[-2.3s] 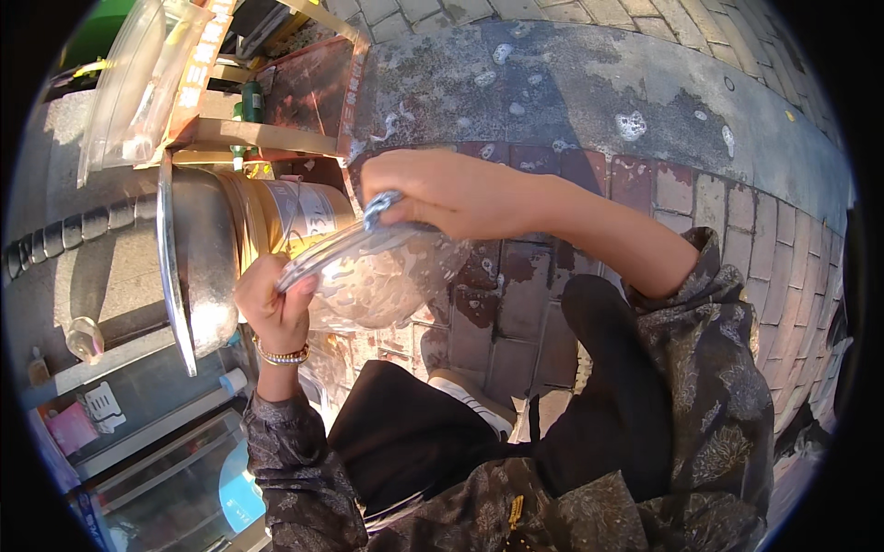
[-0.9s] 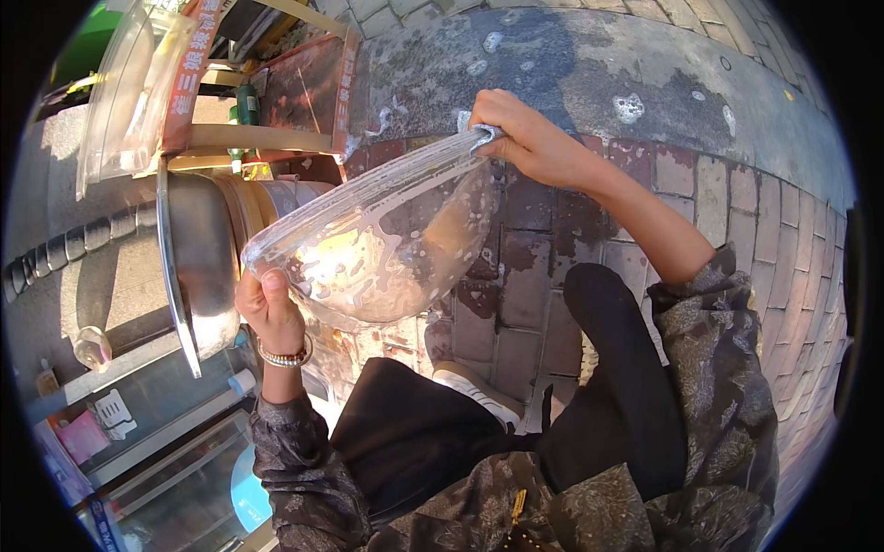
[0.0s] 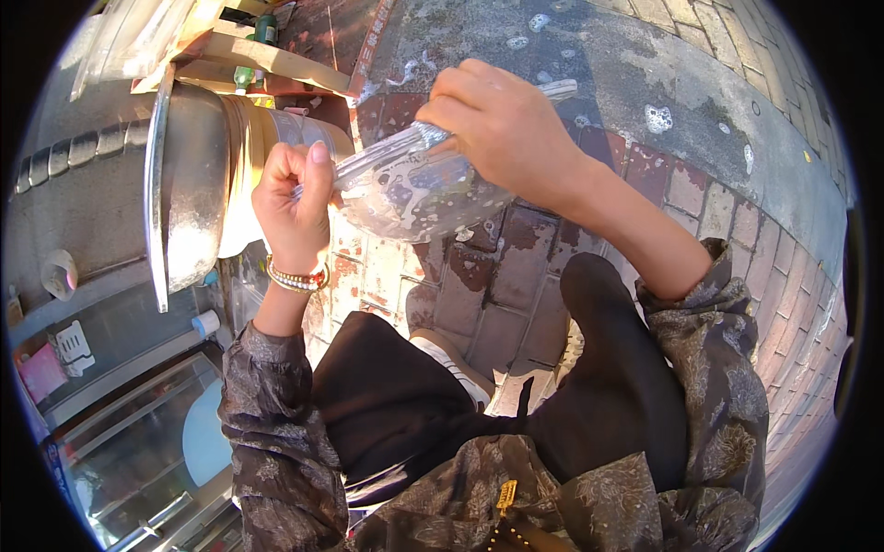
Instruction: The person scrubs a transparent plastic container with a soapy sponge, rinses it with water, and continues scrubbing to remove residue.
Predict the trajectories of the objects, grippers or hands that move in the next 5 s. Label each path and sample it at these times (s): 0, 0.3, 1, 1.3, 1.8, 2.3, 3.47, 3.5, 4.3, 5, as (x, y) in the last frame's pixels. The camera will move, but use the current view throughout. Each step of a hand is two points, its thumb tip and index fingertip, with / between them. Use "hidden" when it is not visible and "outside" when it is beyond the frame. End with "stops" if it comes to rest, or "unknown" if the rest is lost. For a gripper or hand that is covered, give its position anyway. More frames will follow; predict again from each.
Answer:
transparent plastic container: (421, 182) (431, 193) (419, 167) (428, 146) (411, 155) (430, 178) (397, 167) (398, 173) (393, 146) (410, 141)
silver-blue scrubbing sponge: (431, 134) (388, 163) (376, 127) (496, 51) (493, 74) (375, 105) (501, 75) (465, 81) (560, 24) (529, 56)
left hand: (321, 147)/(306, 188) (334, 141)/(325, 188) (280, 152)/(301, 175) (306, 159)/(311, 177) (318, 122)/(320, 142) (322, 139)/(332, 158) (211, 187)/(259, 186) (222, 181)/(270, 182) (178, 198)/(211, 170) (275, 138)/(292, 148)
right hand: (440, 141)/(444, 123) (407, 163)/(399, 143) (395, 135)/(388, 113) (482, 68)/(487, 48) (477, 93)/(484, 75) (378, 131)/(375, 86) (493, 95)/(483, 73) (468, 95)/(452, 71) (533, 37)/(527, 10) (508, 71)/(505, 44)

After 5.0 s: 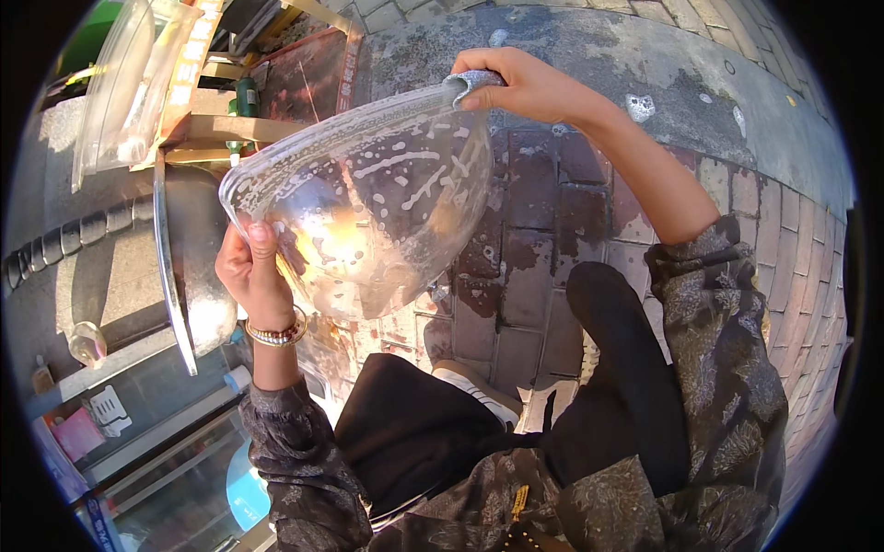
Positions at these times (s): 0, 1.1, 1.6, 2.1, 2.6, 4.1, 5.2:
transparent plastic container: (376, 200) (373, 158) (392, 165) (371, 150) (341, 132) (438, 125) (453, 154)
silver-blue scrubbing sponge: (472, 86) (475, 74) (458, 88) (422, 84) (462, 115) (566, 109) (530, 177)
left hand: (256, 223)/(275, 227) (265, 218)/(290, 209) (280, 217)/(310, 220) (282, 230)/(305, 224) (229, 245)/(257, 233) (417, 186)/(373, 143) (435, 219)/(404, 187)
right hand: (455, 107)/(448, 80) (470, 77)/(455, 65) (454, 63)/(454, 51) (415, 61)/(441, 27) (444, 61)/(412, 74) (561, 122)/(554, 100) (551, 189)/(524, 182)

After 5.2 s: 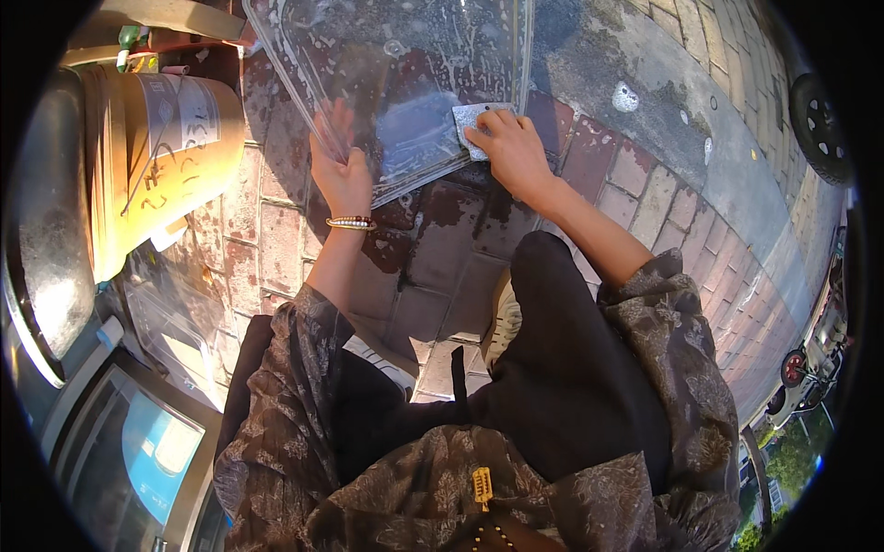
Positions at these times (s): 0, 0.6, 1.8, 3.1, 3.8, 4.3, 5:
transparent plastic container: (401, 76) (400, 79) (397, 80) (382, 90) (397, 92) (406, 96) (421, 97)
silver-blue scrubbing sponge: (478, 127) (477, 115) (426, 164) (449, 153) (428, 172) (491, 141) (504, 141)
left hand: (353, 152)/(323, 105) (357, 146)/(328, 105) (362, 156)/(332, 108) (359, 150)/(337, 127) (372, 162)/(355, 132) (375, 155)/(357, 126) (377, 154)/(363, 117)
right hand: (499, 147)/(470, 130) (484, 138)/(468, 121) (442, 193)/(413, 175) (457, 188)/(431, 159) (450, 205)/(421, 183) (491, 164)/(481, 147) (499, 162)/(495, 149)

